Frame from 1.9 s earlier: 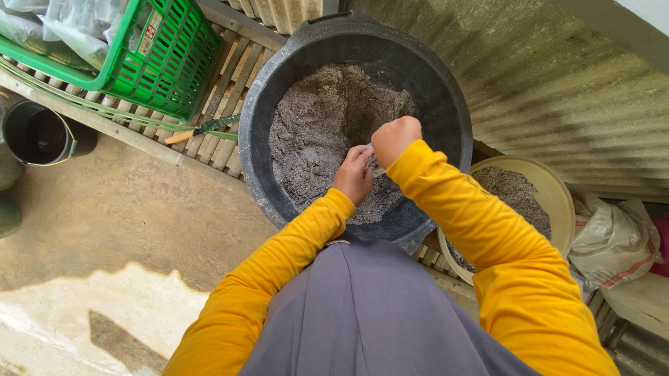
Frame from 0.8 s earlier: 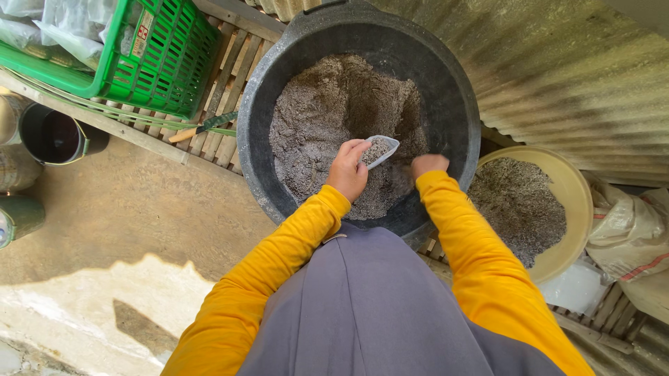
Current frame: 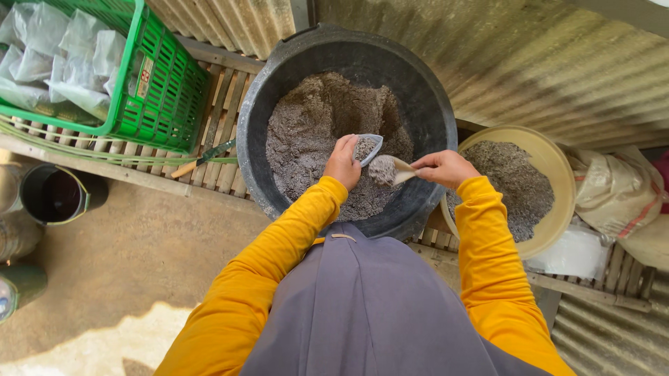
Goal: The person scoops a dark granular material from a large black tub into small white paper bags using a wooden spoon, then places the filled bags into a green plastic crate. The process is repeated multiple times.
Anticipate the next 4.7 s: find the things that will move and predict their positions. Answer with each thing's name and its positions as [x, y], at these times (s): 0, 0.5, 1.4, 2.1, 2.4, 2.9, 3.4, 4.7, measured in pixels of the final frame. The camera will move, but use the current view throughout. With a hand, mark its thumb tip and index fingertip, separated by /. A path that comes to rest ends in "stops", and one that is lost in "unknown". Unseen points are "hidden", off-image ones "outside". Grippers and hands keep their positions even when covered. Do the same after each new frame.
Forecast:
wooden spoon: [399, 171] [387, 183] [364, 206] stops
small translucent white bag: [365, 149] [364, 150] [358, 153] [352, 135] [338, 142] [330, 130] [337, 138] [321, 141]
left hand: [355, 161]/[357, 136] [355, 165]/[358, 139] [346, 173]/[348, 162] [332, 109]/[332, 107] [323, 113]/[321, 108] [313, 119]/[304, 106] [327, 113]/[327, 107] [310, 103]/[296, 98]
right hand: [416, 172]/[411, 165] [378, 156]/[380, 155] [377, 155]/[368, 143] [383, 125]/[386, 122] [374, 126]/[378, 126] [359, 111]/[362, 110] [358, 113]/[359, 110] [351, 120]/[351, 114]

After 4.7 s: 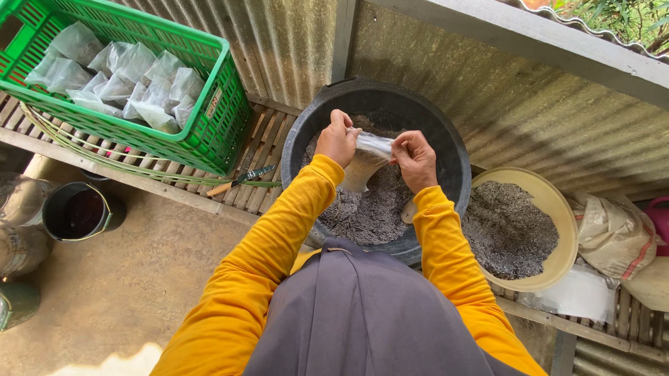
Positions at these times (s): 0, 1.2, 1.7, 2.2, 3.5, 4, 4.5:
small translucent white bag: [365, 161] [330, 175] [321, 174] [271, 165] hidden hidden outside
left hand: [359, 128]/[347, 124] [321, 170]/[321, 169] [312, 171]/[314, 168] [269, 146]/[271, 147] unknown
right hand: [393, 144]/[393, 140] [344, 174]/[346, 169] [340, 169]/[338, 166] [305, 141]/[304, 141] unknown

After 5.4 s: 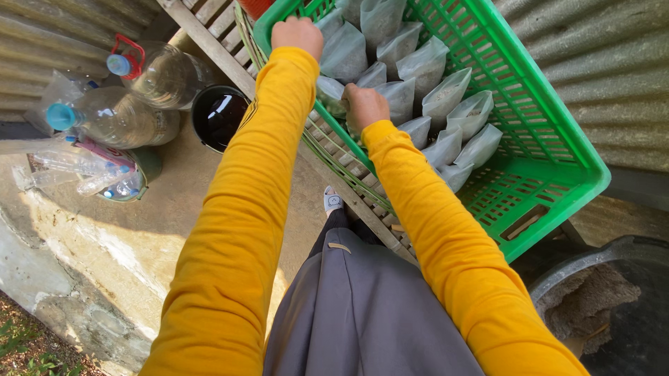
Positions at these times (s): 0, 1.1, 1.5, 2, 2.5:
small translucent white bag: [330, 94] [457, 231] stops
left hand: [306, 46]/[306, 39] [363, 46]/outside [479, 112]/[497, 54] [523, 283]/[560, 257] outside/[542, 367]
right hand: [346, 101]/[346, 98] [410, 101]/[439, 81] [518, 154]/[566, 146] [540, 304]/[576, 318] outside

